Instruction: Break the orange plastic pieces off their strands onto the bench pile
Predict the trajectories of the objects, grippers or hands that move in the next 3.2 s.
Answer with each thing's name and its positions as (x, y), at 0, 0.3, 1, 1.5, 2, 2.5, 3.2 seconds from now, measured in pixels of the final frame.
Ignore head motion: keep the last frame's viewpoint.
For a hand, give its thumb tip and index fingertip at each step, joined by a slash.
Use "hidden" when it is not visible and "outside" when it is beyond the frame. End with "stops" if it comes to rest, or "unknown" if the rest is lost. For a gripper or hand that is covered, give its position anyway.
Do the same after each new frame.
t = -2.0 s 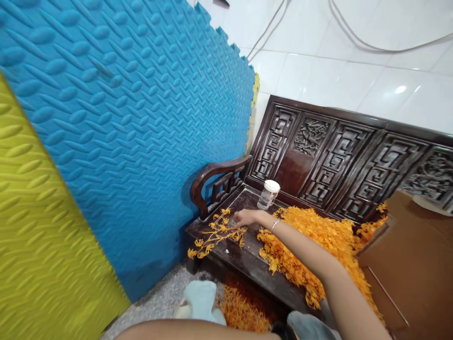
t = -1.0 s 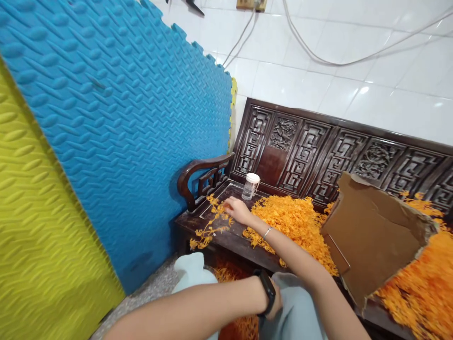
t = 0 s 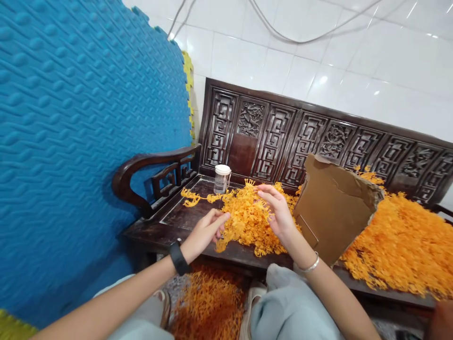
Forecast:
branched orange plastic strand: (221, 204) (204, 209) (214, 241) (212, 280) (210, 272) (211, 278) (206, 283)
left hand: (231, 214)/(226, 223) (219, 203)/(218, 204) (220, 208)/(220, 220) (227, 234)/(220, 254) (232, 245)/(213, 253) (221, 233)/(212, 248) (231, 238)/(225, 246)
right hand: (259, 194)/(259, 189) (255, 198)/(255, 193) (246, 208)/(242, 203) (247, 202)/(240, 218) (235, 224)/(231, 221) (235, 226)/(232, 223) (232, 234)/(234, 232)

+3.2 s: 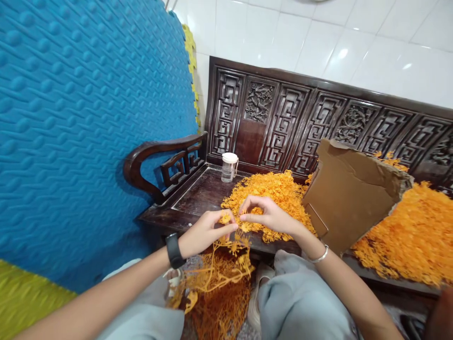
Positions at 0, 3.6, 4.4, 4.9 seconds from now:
branched orange plastic strand: (216, 266) (210, 273) (199, 267) (203, 269)
left hand: (239, 225)/(234, 232) (217, 242)/(214, 251) (228, 221)/(225, 230) (232, 224)/(229, 232)
right hand: (241, 221)/(243, 219) (257, 196)/(261, 200) (254, 172)/(254, 170) (255, 184)/(253, 185)

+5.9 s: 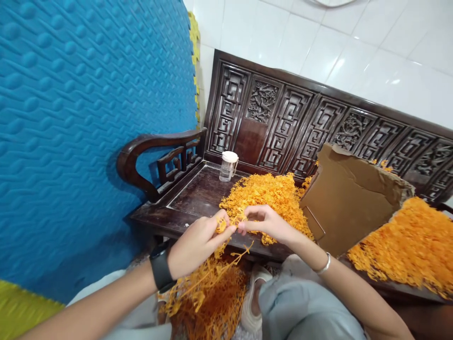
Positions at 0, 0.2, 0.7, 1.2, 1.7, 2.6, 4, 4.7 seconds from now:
branched orange plastic strand: (210, 269) (212, 271) (219, 266) (220, 270) (217, 262) (234, 277) (214, 276) (212, 272)
left hand: (236, 226)/(226, 235) (237, 226)/(229, 235) (238, 223)/(234, 229) (240, 221)/(238, 228) (244, 221)/(241, 226) (245, 233)/(237, 240) (234, 235)/(223, 245) (237, 233)/(221, 245)
right hand: (238, 228)/(243, 230) (240, 232)/(247, 232) (244, 225)/(242, 220) (243, 230)/(245, 228) (244, 236)/(245, 232) (252, 249)/(253, 252) (269, 192)/(272, 191) (262, 199)/(261, 202)

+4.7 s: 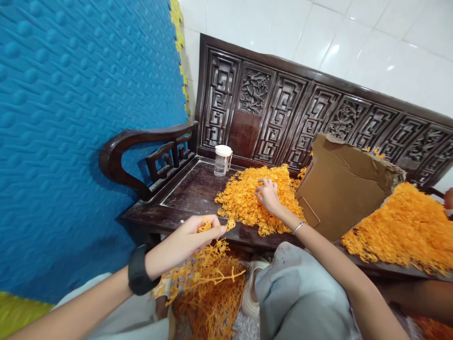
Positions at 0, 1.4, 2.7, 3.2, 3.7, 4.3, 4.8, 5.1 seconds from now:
branched orange plastic strand: (204, 267) (206, 272) (216, 287) (215, 293) (212, 305) (210, 314) (206, 313) (210, 320)
left hand: (229, 227)/(213, 240) (233, 233)/(223, 246) (243, 240)/(231, 262) (244, 243)/(229, 266) (250, 255)/(234, 282) (251, 278)/(222, 302) (240, 311)/(194, 318) (235, 278)/(194, 288)
right hand: (257, 192)/(256, 194) (229, 246)/(236, 243) (243, 258)/(254, 256) (250, 261)/(253, 258) (256, 278)/(255, 275) (263, 295)/(259, 290) (294, 339)/(287, 313) (285, 307)/(280, 281)

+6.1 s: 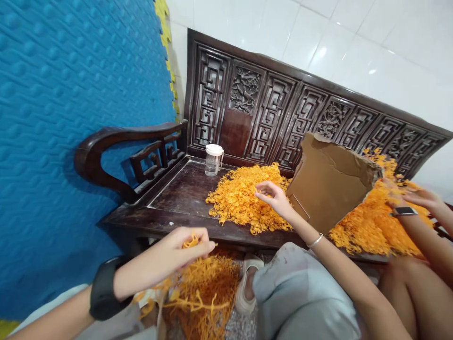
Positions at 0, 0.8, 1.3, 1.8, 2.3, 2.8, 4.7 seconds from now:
branched orange plastic strand: (184, 288) (193, 291) (198, 292) (179, 261) (179, 231) (158, 238) hidden
right hand: (257, 195)/(257, 191) (292, 211)/(291, 210) (287, 202)/(285, 198) (280, 180)/(275, 177) (187, 197)/(185, 177) (195, 181)/(188, 178) (167, 205)/(162, 196)

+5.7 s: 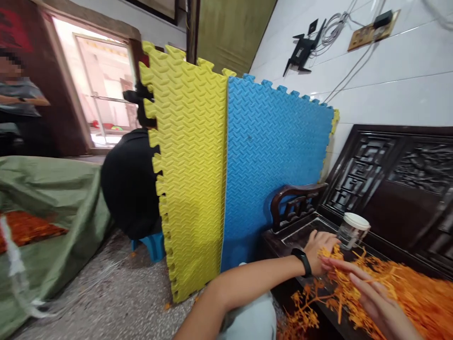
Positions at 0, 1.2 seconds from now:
branched orange plastic strand: (322, 288) (346, 285)
left hand: (341, 269)/(344, 247) (328, 237)/(326, 233)
right hand: (347, 277)/(332, 264) (401, 282)/(382, 277)

